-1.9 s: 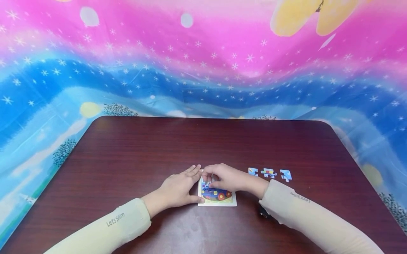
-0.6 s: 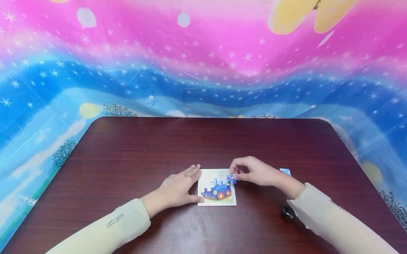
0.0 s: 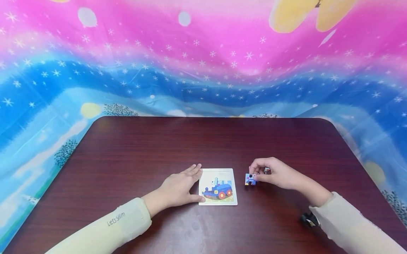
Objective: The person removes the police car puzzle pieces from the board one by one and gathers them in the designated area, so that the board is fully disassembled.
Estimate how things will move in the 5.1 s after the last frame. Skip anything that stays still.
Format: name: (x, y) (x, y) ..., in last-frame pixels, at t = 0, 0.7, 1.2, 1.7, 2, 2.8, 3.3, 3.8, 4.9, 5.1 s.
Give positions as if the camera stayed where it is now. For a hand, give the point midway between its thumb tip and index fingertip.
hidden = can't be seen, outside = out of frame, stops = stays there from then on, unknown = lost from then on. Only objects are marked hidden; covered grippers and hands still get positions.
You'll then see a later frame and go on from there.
blue puzzle piece with car windshield: (251, 180) (258, 189) stops
right hand: (255, 177) (262, 185) (264, 184) (257, 179) (240, 178) (218, 188) (218, 189) (218, 189) (217, 184) (220, 181)

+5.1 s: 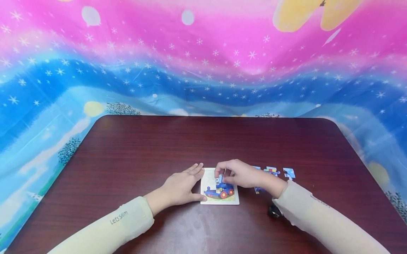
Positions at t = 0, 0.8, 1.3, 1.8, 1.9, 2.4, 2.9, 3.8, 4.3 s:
blue puzzle piece with yellow badge: (221, 182) (242, 179) (259, 178) (274, 182) (275, 183) (278, 187) (278, 187) (278, 190) (278, 190)
right hand: (221, 181) (242, 176) (261, 175) (275, 177) (277, 179) (279, 181) (278, 182) (258, 178) (232, 183)

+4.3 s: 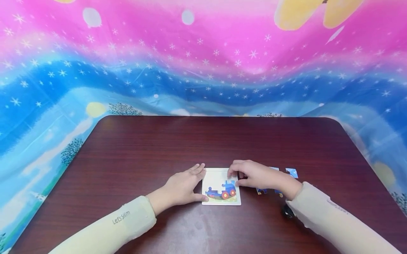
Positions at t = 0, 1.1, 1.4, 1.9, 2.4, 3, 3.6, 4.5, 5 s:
blue puzzle piece with car rear: (230, 185) (230, 185) (230, 184) (230, 184) (230, 184) (229, 184) (236, 175) (273, 172) (290, 178)
right hand: (234, 183) (229, 192) (229, 191) (229, 191) (228, 188) (226, 185) (235, 174) (274, 169) (290, 174)

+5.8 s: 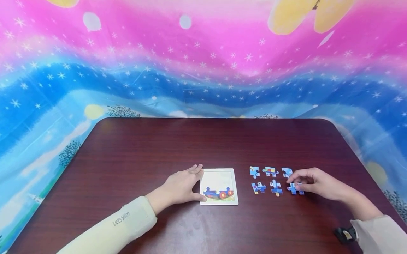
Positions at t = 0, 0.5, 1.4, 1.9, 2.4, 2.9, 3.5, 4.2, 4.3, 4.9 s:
right hand: (295, 185) (296, 183) (265, 172) (229, 176) (215, 190) (215, 192) (215, 192) (213, 191) stops

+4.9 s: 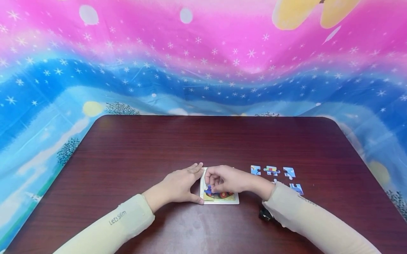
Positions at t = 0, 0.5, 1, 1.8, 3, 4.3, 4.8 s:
corner puzzle piece with car bumper: (209, 193) (220, 187) (241, 184) (263, 200) (266, 206) stops
right hand: (212, 189) (223, 183) (243, 180) (266, 194) (266, 194) (227, 195) (228, 195)

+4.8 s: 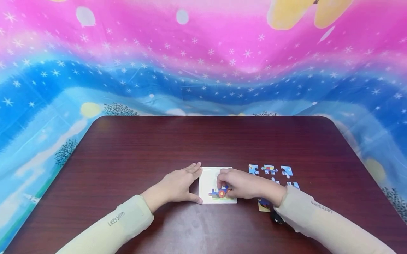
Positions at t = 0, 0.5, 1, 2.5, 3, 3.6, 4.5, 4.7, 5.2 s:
edge puzzle piece with red wheel: (218, 194) (218, 194) (217, 196) (248, 186) (262, 187) (278, 198) (281, 203) stops
right hand: (226, 194) (223, 192) (222, 196) (251, 185) (265, 187) (282, 196) (285, 194) (279, 188) (251, 183)

